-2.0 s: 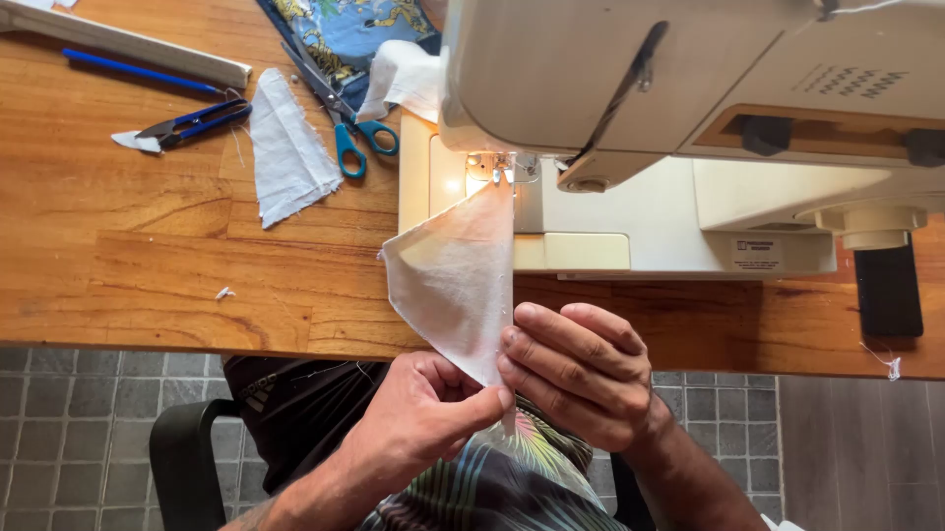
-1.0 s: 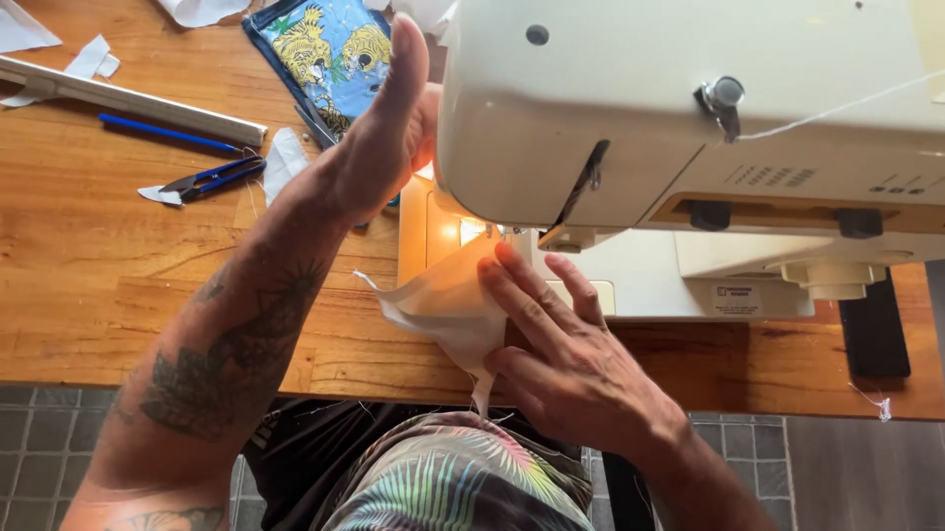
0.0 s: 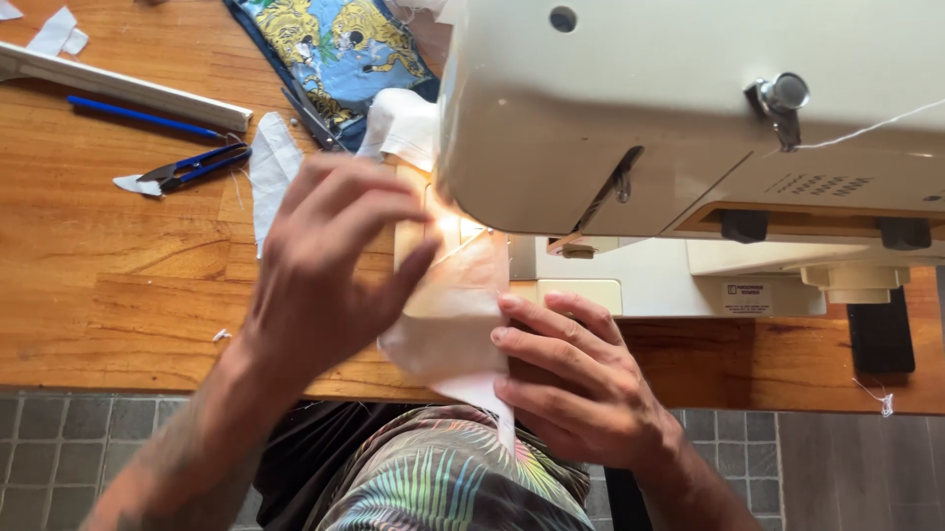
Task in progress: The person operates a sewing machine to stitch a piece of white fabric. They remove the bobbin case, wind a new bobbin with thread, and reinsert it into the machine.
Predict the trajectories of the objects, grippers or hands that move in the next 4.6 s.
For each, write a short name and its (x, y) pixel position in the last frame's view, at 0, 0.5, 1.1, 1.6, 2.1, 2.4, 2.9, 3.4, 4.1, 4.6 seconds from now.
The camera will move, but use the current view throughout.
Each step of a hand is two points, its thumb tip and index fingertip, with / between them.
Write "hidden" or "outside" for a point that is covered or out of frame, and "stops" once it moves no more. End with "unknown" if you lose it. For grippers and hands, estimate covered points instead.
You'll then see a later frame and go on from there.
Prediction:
white fabric piece being sewn: (461, 317) (483, 314) (508, 312) (511, 325) (497, 325) (471, 319) (451, 295) (445, 296) (451, 326) (449, 316)
left hand: (443, 230)/(422, 218) (481, 403)/(488, 374) (540, 367)/(515, 301) (524, 353)/(533, 314) (523, 380)/(520, 338) (501, 421)/(511, 406) (483, 412)/(496, 398) (476, 409)/(496, 391) (465, 261)/(439, 182) (471, 240)/(454, 227)
right hand: (500, 395)/(499, 394) (537, 411)/(538, 398) (560, 341)/(549, 318) (580, 331)/(567, 320) (563, 341)/(566, 330) (529, 491)/(526, 468) (560, 246)/(603, 273) (501, 363)/(480, 344) (505, 378)/(488, 371) (507, 372)/(487, 368)

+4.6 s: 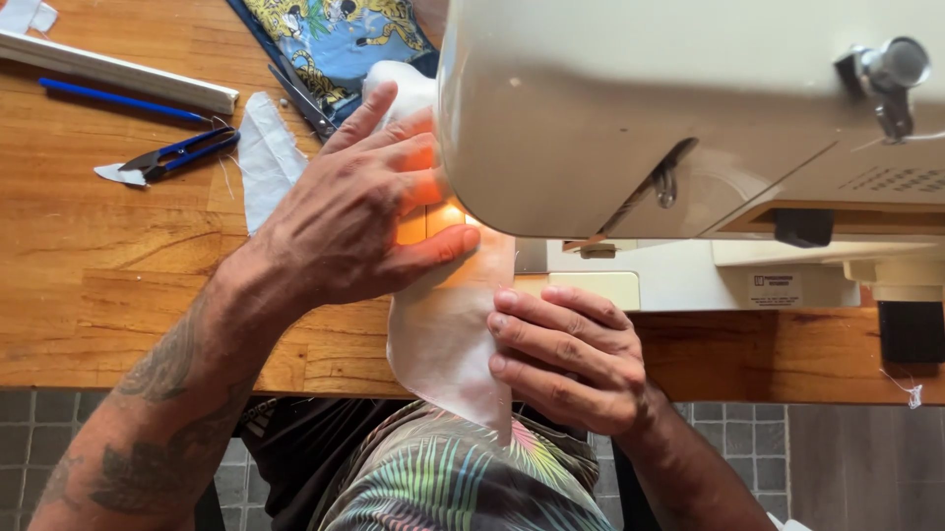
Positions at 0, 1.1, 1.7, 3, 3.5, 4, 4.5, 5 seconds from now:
white fabric piece being sewn: (450, 313) (443, 301) (471, 289) (468, 264) (452, 224) (451, 230) (459, 233) (462, 258)
left hand: (473, 230)/(454, 215) (466, 202)/(473, 184) (452, 302)/(473, 229) (459, 275)/(459, 210) (490, 300)/(483, 287) (512, 316)/(507, 289) (508, 322)/(513, 319) (442, 235)/(432, 195)
right hand: (512, 373)/(492, 368) (509, 343)/(488, 329) (509, 330)/(488, 311) (518, 306)/(493, 288) (517, 299)/(518, 299) (511, 332)/(516, 317) (525, 351)/(531, 340) (511, 348)/(504, 351)

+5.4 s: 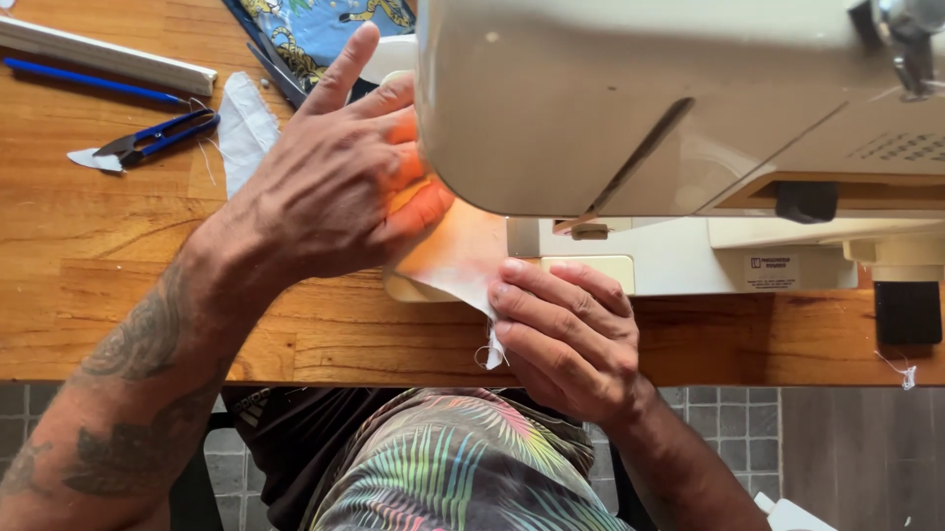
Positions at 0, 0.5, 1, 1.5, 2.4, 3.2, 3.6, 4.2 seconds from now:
white fabric piece being sewn: (461, 248) (451, 233) (447, 221) (446, 201) (429, 169) (411, 145) (447, 194) (447, 194)
left hand: (439, 178)/(425, 184) (437, 158)/(446, 158) (427, 156)/(436, 128) (445, 230)/(445, 197) (468, 212)/(462, 150) (420, 215)/(443, 194) (506, 440)/(471, 453) (548, 530)/(565, 528)
right hand: (504, 336)/(496, 332) (501, 313)/(492, 312) (495, 302)/(485, 295) (491, 295)/(484, 273) (465, 308)/(497, 246) (463, 303)/(498, 258) (594, 365)/(564, 362) (697, 407)/(657, 429)

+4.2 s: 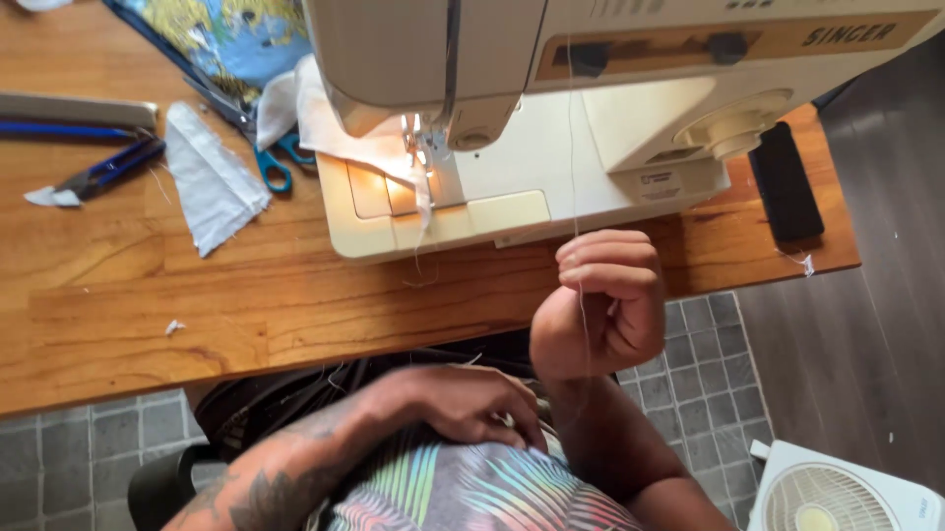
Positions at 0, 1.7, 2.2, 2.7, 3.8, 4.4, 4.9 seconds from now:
white fabric piece being sewn: (362, 145) (362, 145) (362, 145) (362, 145) (361, 148) (343, 141) (340, 131)
left hand: (527, 450)/(547, 453) (671, 336)/(666, 324) (636, 285)/(653, 238) (524, 415)/(538, 379) (435, 231)/(428, 216) (432, 230)/(427, 210) (374, 178)/(367, 167)
right hand: (588, 256)/(567, 287) outside unknown

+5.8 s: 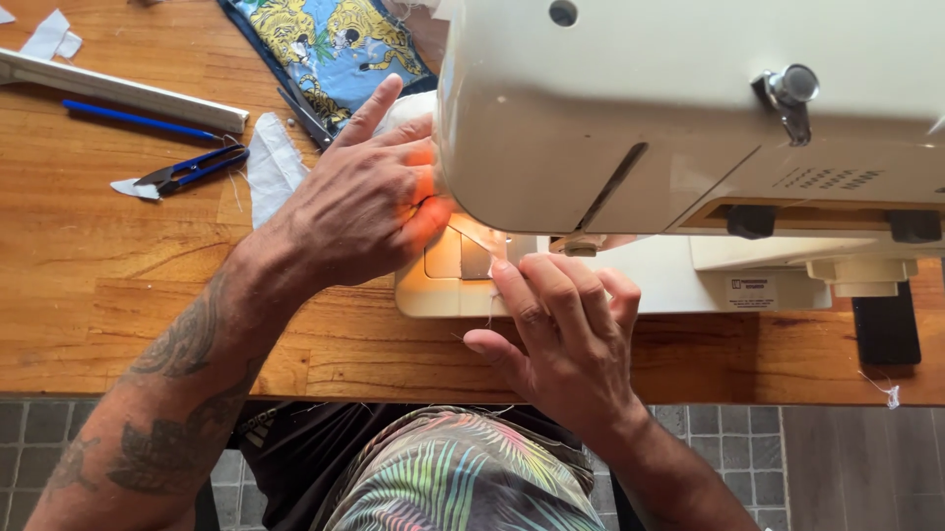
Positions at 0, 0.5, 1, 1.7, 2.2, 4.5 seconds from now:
white fabric piece being sewn: (461, 224) (459, 221) (447, 214) (442, 206) (466, 204) (455, 212)
left hand: (442, 197)/(430, 213) (445, 192)/(437, 202) (427, 153)/(447, 151) (361, 12)/outside (503, 217)/(487, 195) (495, 245)/(481, 211)
right hand: (467, 340)/(498, 268) (459, 327)/(498, 259) (467, 325)/(494, 266) (476, 340)/(496, 276) outside outside

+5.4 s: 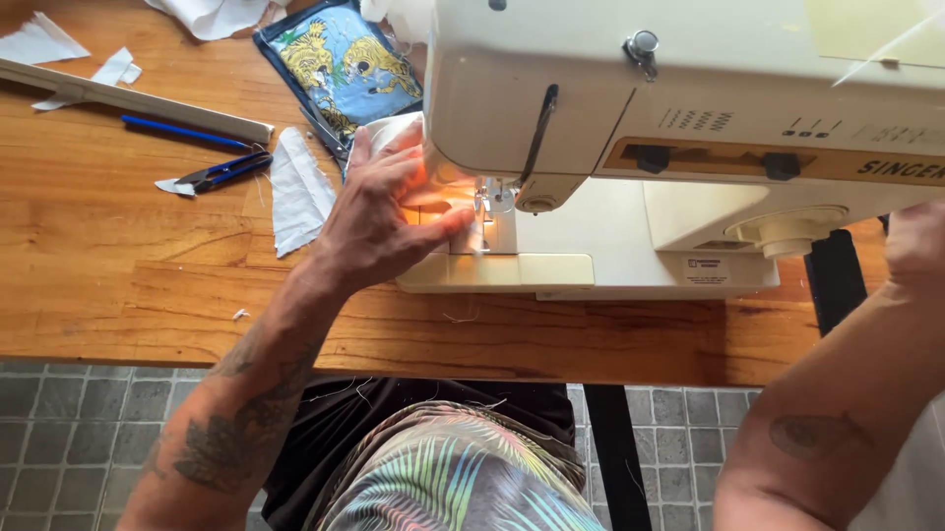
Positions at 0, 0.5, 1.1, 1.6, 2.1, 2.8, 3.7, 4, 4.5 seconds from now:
white fabric piece being sewn: (440, 195) (405, 138) (415, 166) (393, 134) (418, 113) (420, 112) (420, 111) (415, 114) (407, 118)
metal bobbin cover slide plate: (483, 236) (483, 236) (483, 236) (470, 258) (464, 249) (464, 249) (464, 249) (464, 249) (472, 251)
left hand: (467, 216)/(466, 193) (462, 185)/(447, 176) (463, 194)/(448, 173) (461, 183)/(459, 177) (462, 189)/(450, 190) (458, 192)/(457, 187) (461, 185)/(460, 179) (444, 173)/(447, 171) (438, 168)/(437, 170)

